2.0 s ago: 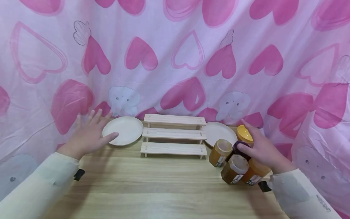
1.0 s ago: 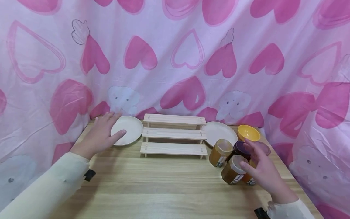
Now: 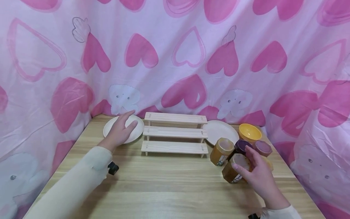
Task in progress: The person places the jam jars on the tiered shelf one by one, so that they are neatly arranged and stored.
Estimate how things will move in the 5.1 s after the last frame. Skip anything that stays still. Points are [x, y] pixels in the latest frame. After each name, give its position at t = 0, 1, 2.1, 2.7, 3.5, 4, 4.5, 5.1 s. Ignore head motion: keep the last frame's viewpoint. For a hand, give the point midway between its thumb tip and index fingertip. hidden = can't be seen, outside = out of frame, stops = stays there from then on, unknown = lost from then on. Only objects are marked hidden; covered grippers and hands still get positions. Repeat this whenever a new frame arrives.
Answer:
amber jam jar with whitish lid: [235, 169] [235, 169] [231, 169] [231, 169] [231, 170] [230, 170] [227, 172] [217, 163]
left hand: [135, 116] [147, 112] [152, 112] stops
right hand: [241, 156] [241, 158] [237, 161] [235, 162] [234, 163] [234, 165] [230, 165] [219, 155]

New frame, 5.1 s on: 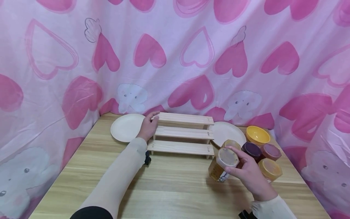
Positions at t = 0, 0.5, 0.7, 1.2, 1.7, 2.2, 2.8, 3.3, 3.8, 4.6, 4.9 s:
amber jam jar with whitish lid: [223, 165] [212, 153] [208, 147] [201, 131] [194, 120] [185, 112] [177, 107] [171, 106] [169, 105] stops
right hand: [226, 157] [213, 144] [209, 138] [201, 121] [193, 109] [184, 101] [176, 96] [170, 95] [168, 93] stops

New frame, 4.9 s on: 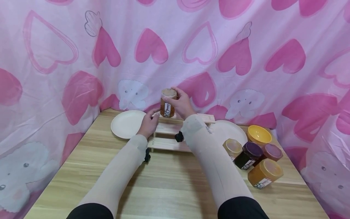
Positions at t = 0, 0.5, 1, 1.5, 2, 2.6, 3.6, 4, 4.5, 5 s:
right hand: [168, 91] [172, 89] [178, 90] [180, 101] [186, 118] [208, 133] [266, 148] [281, 154] [280, 160] [274, 165]

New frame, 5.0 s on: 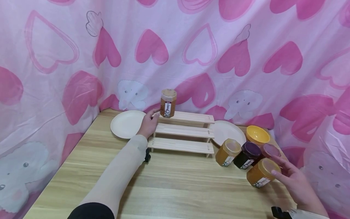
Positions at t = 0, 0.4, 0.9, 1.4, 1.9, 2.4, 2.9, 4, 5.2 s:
orange jam jar: [264, 173] [264, 173] [264, 173] [264, 174] [261, 175] [247, 175] [234, 166] [212, 131] [203, 111]
right hand: [273, 164] [269, 166] [268, 168] [267, 169] [263, 168] [250, 166] [236, 157] [212, 122] [204, 100]

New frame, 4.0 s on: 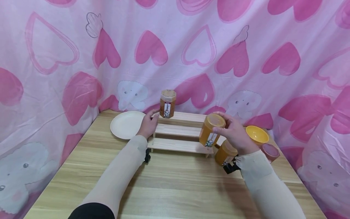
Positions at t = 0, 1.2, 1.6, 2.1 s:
orange jam jar: [212, 130] [202, 111] [202, 108] [202, 108]
right hand: [212, 122] [203, 100] [203, 98] [205, 98]

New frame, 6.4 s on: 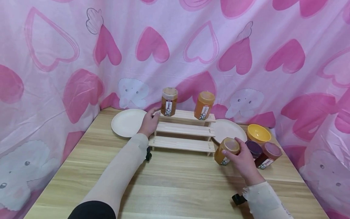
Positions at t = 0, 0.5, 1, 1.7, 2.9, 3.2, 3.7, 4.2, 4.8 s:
golden yellow jam jar: [226, 151] [227, 152] [226, 151] [227, 144] [197, 126] [189, 124] [187, 123] [185, 121] [186, 120]
right hand: [232, 144] [231, 144] [229, 145] [232, 135] [198, 117] [191, 115] [188, 113] stops

